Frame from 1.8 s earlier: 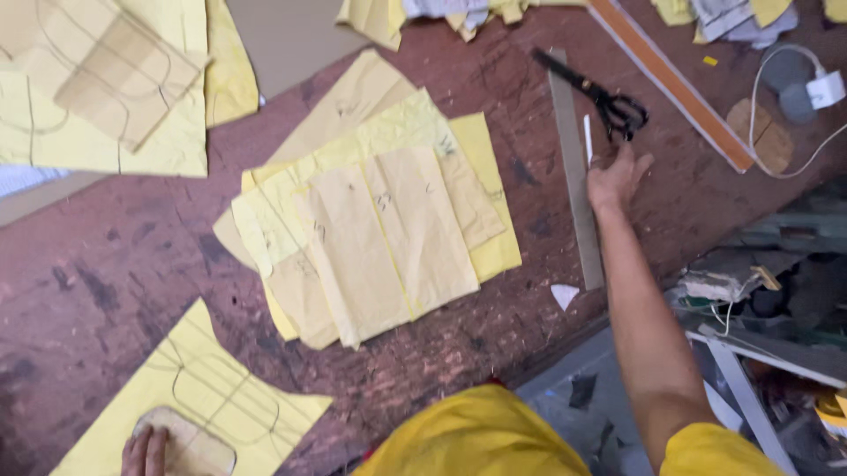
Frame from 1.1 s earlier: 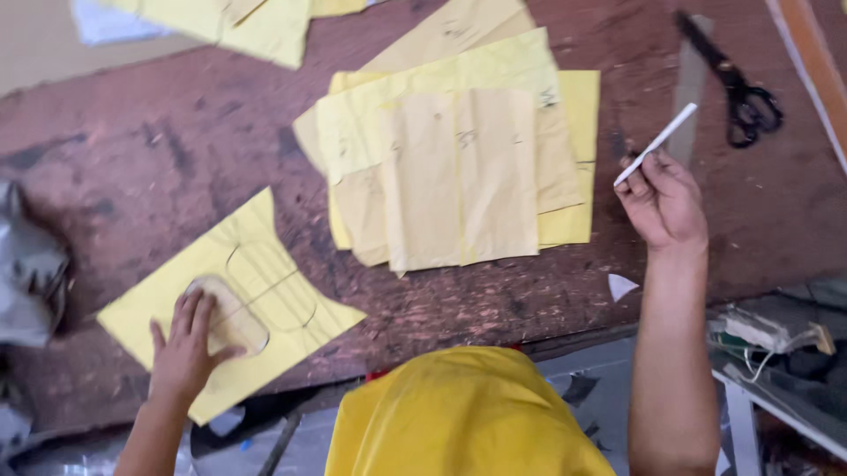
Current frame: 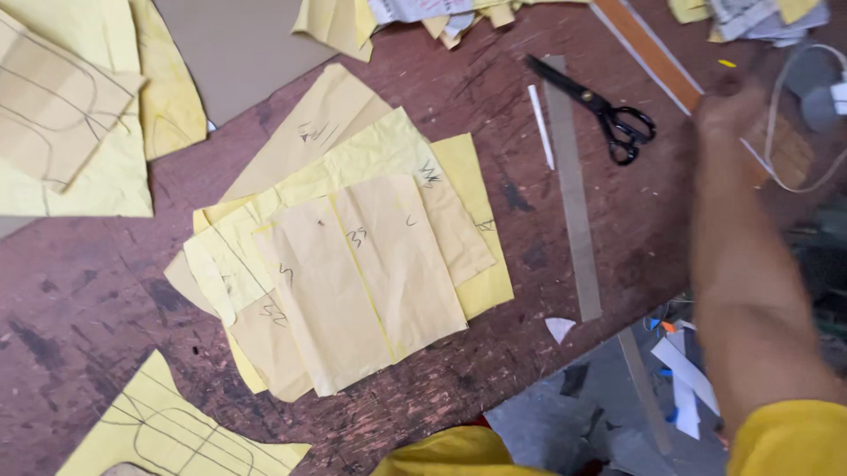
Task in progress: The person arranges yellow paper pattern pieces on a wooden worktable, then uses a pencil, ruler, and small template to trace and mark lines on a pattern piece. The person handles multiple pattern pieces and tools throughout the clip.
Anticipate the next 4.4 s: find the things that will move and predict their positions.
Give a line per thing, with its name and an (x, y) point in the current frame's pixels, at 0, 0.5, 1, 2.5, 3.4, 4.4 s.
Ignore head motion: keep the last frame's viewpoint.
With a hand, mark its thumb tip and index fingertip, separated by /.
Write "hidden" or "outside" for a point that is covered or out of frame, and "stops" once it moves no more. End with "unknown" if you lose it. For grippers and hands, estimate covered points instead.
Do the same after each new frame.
oval template with red cross lines: (130, 471) (132, 471) (170, 438) (179, 404) (195, 384) (186, 384)
small yellow crayon: (727, 63) hidden hidden outside outside outside
left hand: (188, 464)/(132, 416) outside/(92, 451) outside/(109, 452) outside/(75, 465) outside/(87, 449) outside/(85, 446)

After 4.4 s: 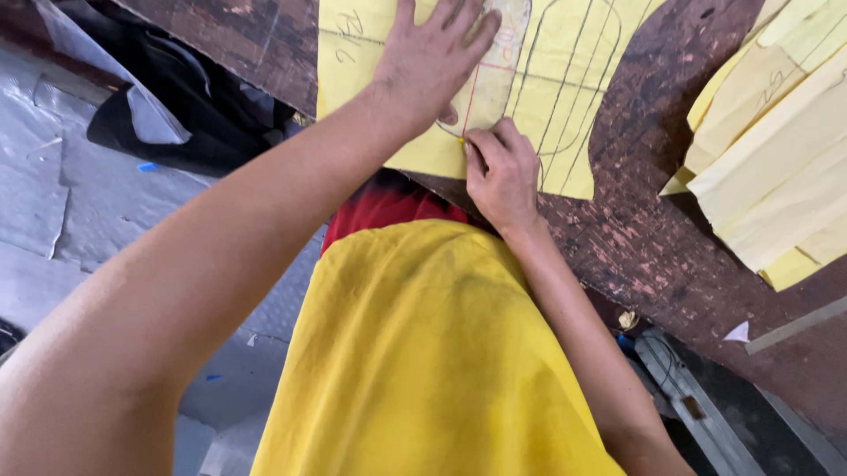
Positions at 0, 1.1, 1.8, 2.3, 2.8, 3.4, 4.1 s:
oval template with red cross lines: (482, 65) outside outside stops
grey ruler strip: (805, 323) (805, 323) (805, 323) (756, 353) (765, 296) (471, 28) (465, 83)
small yellow crayon: (462, 140) (608, 169) (829, 352) hidden hidden (492, 189) (478, 236)
yellow pattern piece with drawn oval: (476, 73) (476, 73) (501, 55) (519, 59) (497, 33) (498, 74) (498, 74)
left hand: (445, 121)/(493, 11) outside (503, 139)/(509, 80) (410, 173)/(399, 134) (363, 138)/(357, 94) (469, 40)/outside (470, 55)/outside
right hand: (468, 150)/(470, 142) (600, 186)/(599, 168) (802, 325)/(838, 339) (771, 273)/(777, 298) (806, 312)/(817, 309) (463, 196)/(474, 188) (429, 238)/(466, 226)

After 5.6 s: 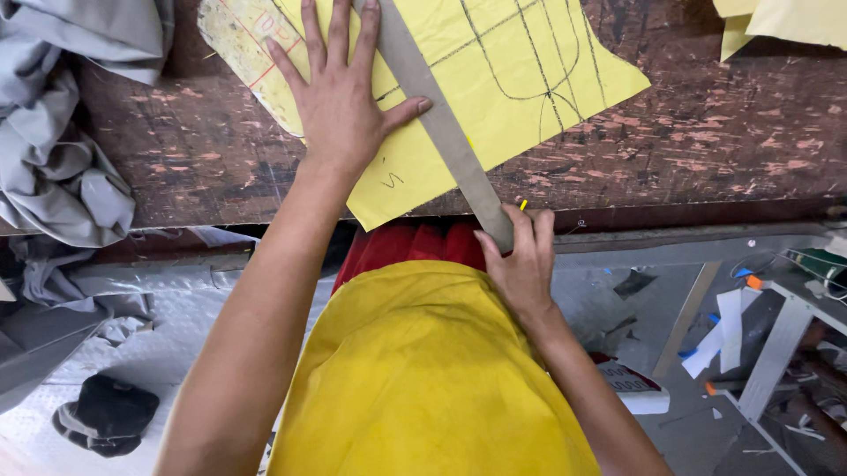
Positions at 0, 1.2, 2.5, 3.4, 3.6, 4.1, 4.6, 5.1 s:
oval template with red cross lines: (258, 56) (258, 56) (258, 56) (258, 56) (258, 56) (258, 56) (258, 56) (277, 80)
grey ruler strip: (423, 95) (406, 66) (441, 92) (435, 80) (438, 77) (449, 90) (409, 57) (591, 24)
small yellow crayon: (523, 205) outside (484, 167) hidden hidden (526, 194) (587, 179) (647, 163)
left hand: (426, 110)/(367, 4) (415, 119)/(348, 0) (425, 112)/outside (419, 112)/outside (421, 114)/outside (428, 111)/outside (276, 105)/(193, 49) (318, 155)/(225, 73)
right hand: (478, 236)/(506, 207) outside (492, 172)/(489, 161) outside (414, 16)/(415, 13) (533, 195)/(535, 186) (477, 221)/(509, 195) (620, 167)/(633, 154)

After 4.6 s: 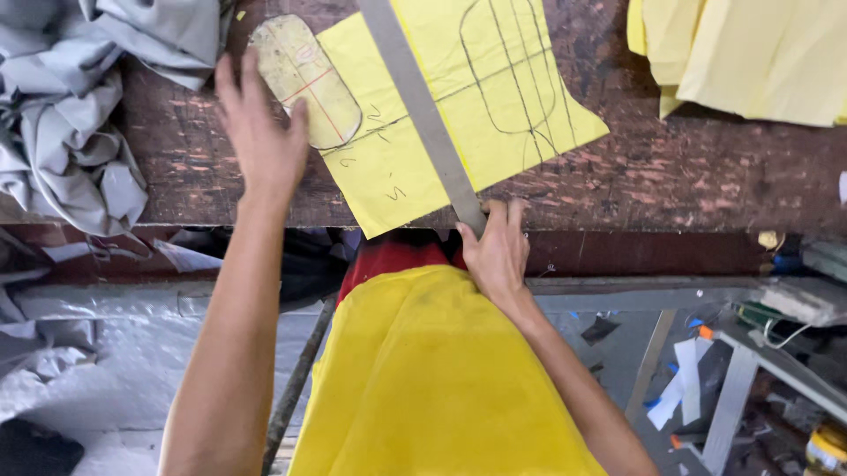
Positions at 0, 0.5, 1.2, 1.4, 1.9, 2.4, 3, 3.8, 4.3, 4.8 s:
oval template with red cross lines: (306, 83) (299, 90) (389, 88) (388, 88) (394, 89) (398, 92) (407, 94) (409, 95) (411, 98) (416, 101)
grey ruler strip: (412, 90) (555, 88) (566, 64) stops
small yellow crayon: (550, 194) (596, 188) hidden hidden hidden hidden hidden hidden hidden hidden
left hand: (300, 104)/(244, 45) (328, 151)/(263, 71) (409, 145)/(355, 69) (409, 141)/(355, 64) (411, 155)/(360, 62) (409, 151)/(370, 60) (410, 152)/(377, 59) (408, 151)/(377, 57) (409, 153)/(380, 57) (412, 154)/(385, 60)
right hand: (458, 224)/(486, 204) (576, 189)/(585, 181) (484, 151)/(483, 129) (427, 144)/(428, 113) (454, 118)/(452, 89) (434, 132)/(430, 97) (439, 138)/(435, 98) (439, 134)/(435, 97) (439, 134)/(438, 95) (443, 136)/(443, 99)

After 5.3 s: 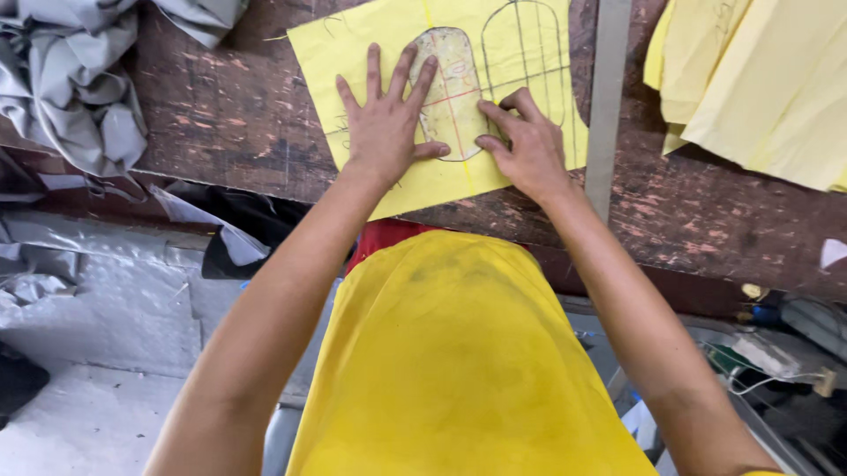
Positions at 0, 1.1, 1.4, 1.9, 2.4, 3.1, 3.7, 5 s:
left hand: (443, 160)/(430, 61) (438, 155)/(431, 57) (437, 160)/(429, 62) (439, 160)/(429, 63) (437, 161)/(428, 64) (448, 156)/(444, 79) (448, 155)/(447, 64) (435, 141)/(444, 67)
right hand: (479, 145)/(482, 108) (478, 145)/(479, 100) (496, 109)/(496, 73) (481, 141)/(479, 95) (480, 141)/(476, 95) (479, 140)/(475, 94) (479, 138)/(473, 92) (442, 36)/(433, 27)

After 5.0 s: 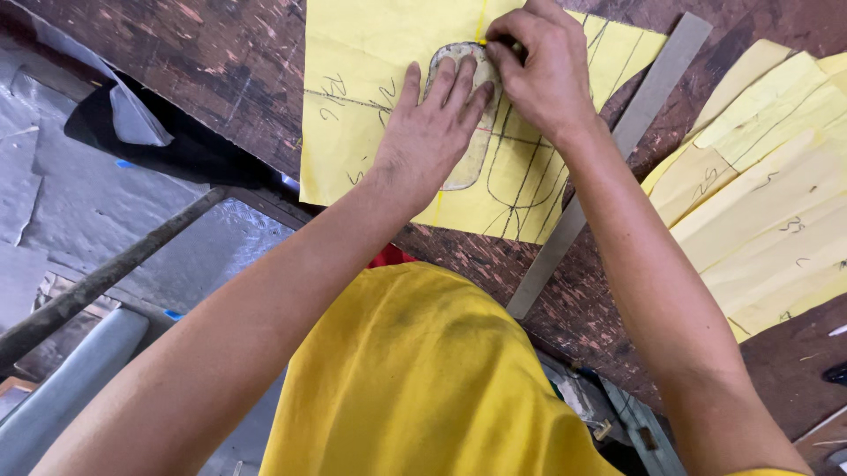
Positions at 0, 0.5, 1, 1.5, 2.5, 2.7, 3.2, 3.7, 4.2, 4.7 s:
oval template with red cross lines: (459, 116) (463, 117) (465, 118) (466, 119) (467, 117) (469, 113) (466, 118) (469, 124) (468, 127) (478, 125)
small yellow crayon: (483, 42) (486, 44) (507, 61) (518, 72) (510, 103) (511, 100) (501, 140) (503, 138) (495, 175) (506, 172)
left hand: (434, 148)/(481, 78) (439, 148)/(483, 82) (437, 150)/(488, 78) (439, 147)/(497, 82) (438, 152)/(501, 82) (436, 157)/(501, 83) (439, 155)/(504, 82) (442, 155)/(509, 83) (441, 167)/(507, 87) (447, 168)/(511, 88)
right hand: (498, 48)/(494, 33) (501, 49)/(498, 39) (522, 68)/(518, 54) (529, 80)/(530, 70) (519, 112)/(523, 107) (517, 115)/(515, 109) (508, 144)/(507, 139) (509, 147)/(511, 142) (500, 180)/(504, 172) (510, 184)/(513, 178)

